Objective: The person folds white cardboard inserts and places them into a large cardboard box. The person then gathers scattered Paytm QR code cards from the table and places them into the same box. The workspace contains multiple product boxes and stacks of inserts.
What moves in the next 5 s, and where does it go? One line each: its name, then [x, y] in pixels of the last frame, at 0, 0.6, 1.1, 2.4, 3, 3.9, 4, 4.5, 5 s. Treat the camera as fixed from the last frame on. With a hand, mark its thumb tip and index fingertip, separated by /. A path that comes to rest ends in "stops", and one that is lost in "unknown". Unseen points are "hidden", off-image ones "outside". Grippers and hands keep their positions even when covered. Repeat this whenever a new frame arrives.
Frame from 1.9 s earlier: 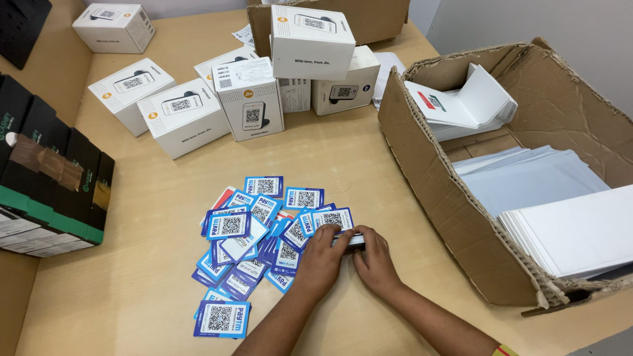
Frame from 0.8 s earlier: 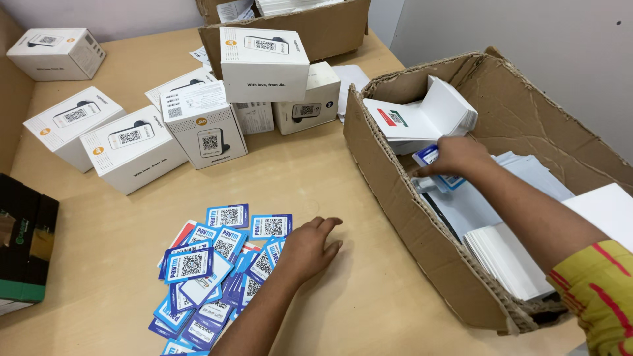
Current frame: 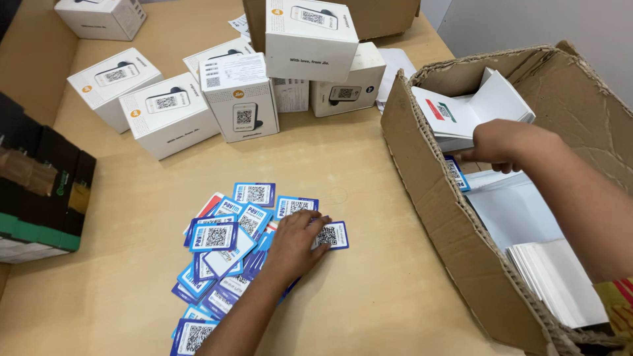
stack of blue Paytm QR cards: [326, 235] [314, 242] [319, 242] [335, 238] [328, 243] [331, 260] [330, 261] [304, 263] [322, 262]
loose pile of Paytm QR cards: [235, 249] [244, 254] [237, 253] [214, 266] [183, 296] stops
blue and white Paytm QR card: hidden hidden hidden [240, 218] [240, 218] [241, 201] [235, 204] [298, 251] hidden
left hand: [329, 246]/[328, 220] [280, 288]/[253, 240] [287, 281]/[289, 233] [303, 240]/[291, 208] [328, 248]/[316, 221] [241, 209]/[236, 206] [235, 208]/[228, 200] [291, 257]/[298, 250] [254, 257]/[239, 217]
right hand: [458, 160]/[494, 166] [323, 280]/[326, 223] [319, 266]/[318, 214] [327, 233]/[334, 229] [348, 226]/[332, 223] [331, 242]/[321, 239] [329, 242]/[320, 239] [327, 229]/[294, 235] [324, 243]/[310, 247]

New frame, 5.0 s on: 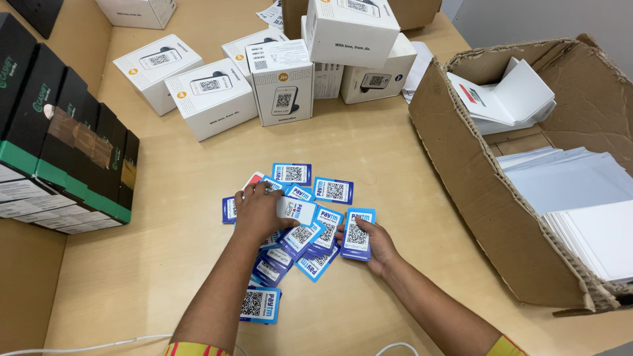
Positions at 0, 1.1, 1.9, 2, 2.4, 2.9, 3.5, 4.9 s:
stack of blue Paytm QR cards: [357, 234] [366, 222] [365, 226] [364, 224] [362, 209] [349, 207] [344, 206] [358, 200]
small bunch of Paytm QR cards: hidden [293, 202] [307, 180] [303, 176] [351, 201] hidden hidden hidden
left hand: [298, 227]/[281, 191] [303, 209]/[279, 206] [301, 184]/[295, 177] [295, 175]/[292, 168] [352, 200]/[345, 183] [340, 211]/[346, 192] [346, 216]/[340, 188] [343, 186]/[343, 182]
right hand: [359, 217]/[345, 222] [365, 208]/[351, 218] [366, 214]/[354, 216] [367, 213]/[354, 213] [377, 196]/[355, 196] [366, 202]/[379, 178] [352, 206]/[347, 196] [353, 226]/[362, 174]

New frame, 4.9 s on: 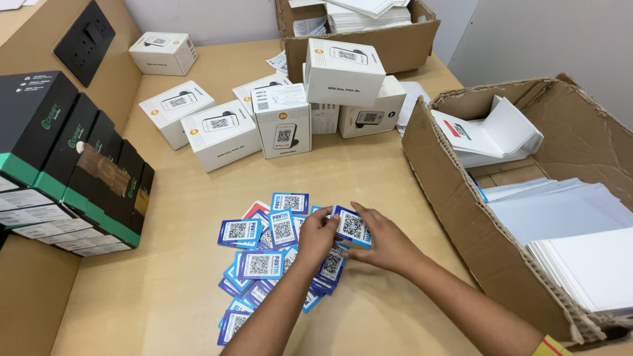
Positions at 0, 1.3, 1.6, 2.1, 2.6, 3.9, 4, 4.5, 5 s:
stack of blue Paytm QR cards: [352, 227] [469, 184] [461, 189] [474, 213] [474, 211] hidden hidden hidden hidden
loose pile of Paytm QR cards: [274, 252] [274, 252] [274, 252] [274, 252] [274, 252] [287, 242] [291, 234] [295, 227] [294, 226]
left hand: [339, 214]/[340, 210] [461, 187]/[456, 161] [455, 201]/[458, 164] [449, 207]/[458, 164] [450, 210]/[456, 167] [287, 315]/[277, 252] [299, 295]/[285, 240] [336, 227]/[313, 200] [328, 259]/[332, 234]
right hand: [347, 253]/[356, 203] [466, 193]/[485, 188] [455, 194]/[467, 188] [456, 201]/[454, 196] [449, 200]/[453, 192] [323, 294]/[339, 245] [323, 290]/[341, 242] [324, 289]/[351, 233] [322, 283]/[353, 223]

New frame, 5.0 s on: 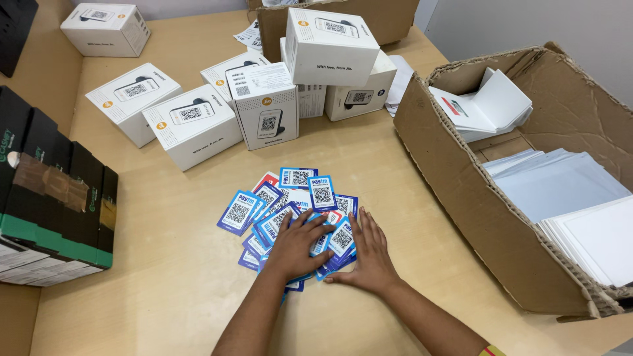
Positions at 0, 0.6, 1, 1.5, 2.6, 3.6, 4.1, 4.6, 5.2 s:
stack of blue Paytm QR cards: [341, 240] [338, 242] [336, 245] [338, 238] [372, 241] [356, 234] [354, 237] [345, 239] [391, 194]
left hand: [332, 254]/[333, 226] [313, 265]/[304, 230] [328, 265]/[322, 233] [325, 245]/[332, 231] [311, 249]/[311, 215] [352, 234]/[345, 220] [336, 244]/[355, 224] [343, 251]/[333, 207] [381, 208]/[382, 189]
right hand: [327, 279]/[354, 212] [343, 271]/[350, 213] [347, 274]/[350, 220] [356, 252]/[356, 224] [380, 224]/[362, 228] [378, 222]/[359, 223] [381, 218]/[363, 214] [363, 232]/[351, 223] [398, 193]/[379, 193]

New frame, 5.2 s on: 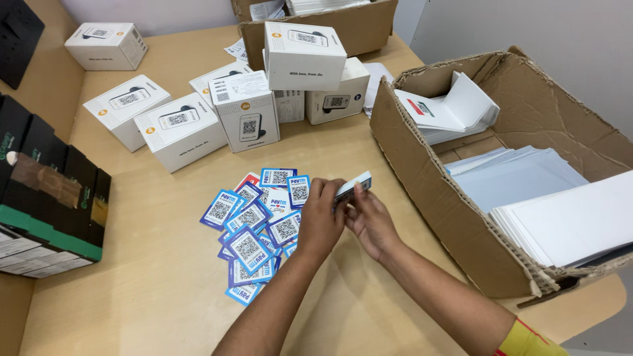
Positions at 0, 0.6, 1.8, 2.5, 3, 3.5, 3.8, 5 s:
stack of blue Paytm QR cards: [353, 188] [433, 140] [438, 159] hidden hidden hidden hidden hidden
stack of blue Paytm QR cards: hidden hidden hidden [253, 247] [254, 245] [259, 231] [257, 231] [282, 231]
loose pile of Paytm QR cards: [259, 227] [259, 227] [259, 227] [272, 221] [268, 220] [267, 221] stops
left hand: [343, 201]/[343, 183] [431, 143]/[411, 106] [439, 167]/[435, 142] [225, 209]/[207, 199] [256, 231]/[243, 198] [265, 261]/[262, 219] [260, 262]/[262, 215] [273, 219]/[259, 216]
right hand: [360, 187]/[347, 188] [444, 166]/[442, 107] [434, 148]/[448, 142] [287, 284]/[298, 230] [265, 268]/[276, 229] [273, 250]/[294, 210] [275, 254]/[293, 213] [290, 224]/[293, 215]

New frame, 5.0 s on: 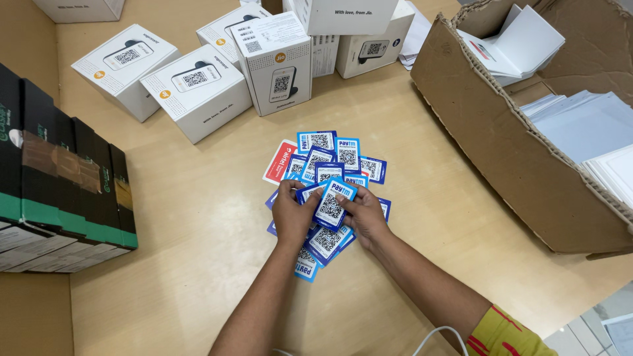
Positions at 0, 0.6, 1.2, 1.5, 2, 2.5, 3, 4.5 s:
stack of blue Paytm QR cards: [333, 204] [349, 176] [331, 205] [341, 201] [367, 185] [355, 178] [360, 186] [350, 190]
left hand: [319, 191]/[302, 188] [313, 192]/[302, 187] [327, 204]/[326, 184] [330, 186]/[327, 178] [323, 184]/[304, 161] [320, 235]/[311, 189] [313, 209]/[289, 190] [351, 187]/[338, 175]
right hand: [339, 195]/[338, 185] [356, 177]/[354, 171] [349, 207]/[330, 186] [341, 212]/[341, 195] [370, 190]/[369, 179] [367, 172]/[365, 171] [372, 171]/[364, 170] [364, 162]/[343, 157]

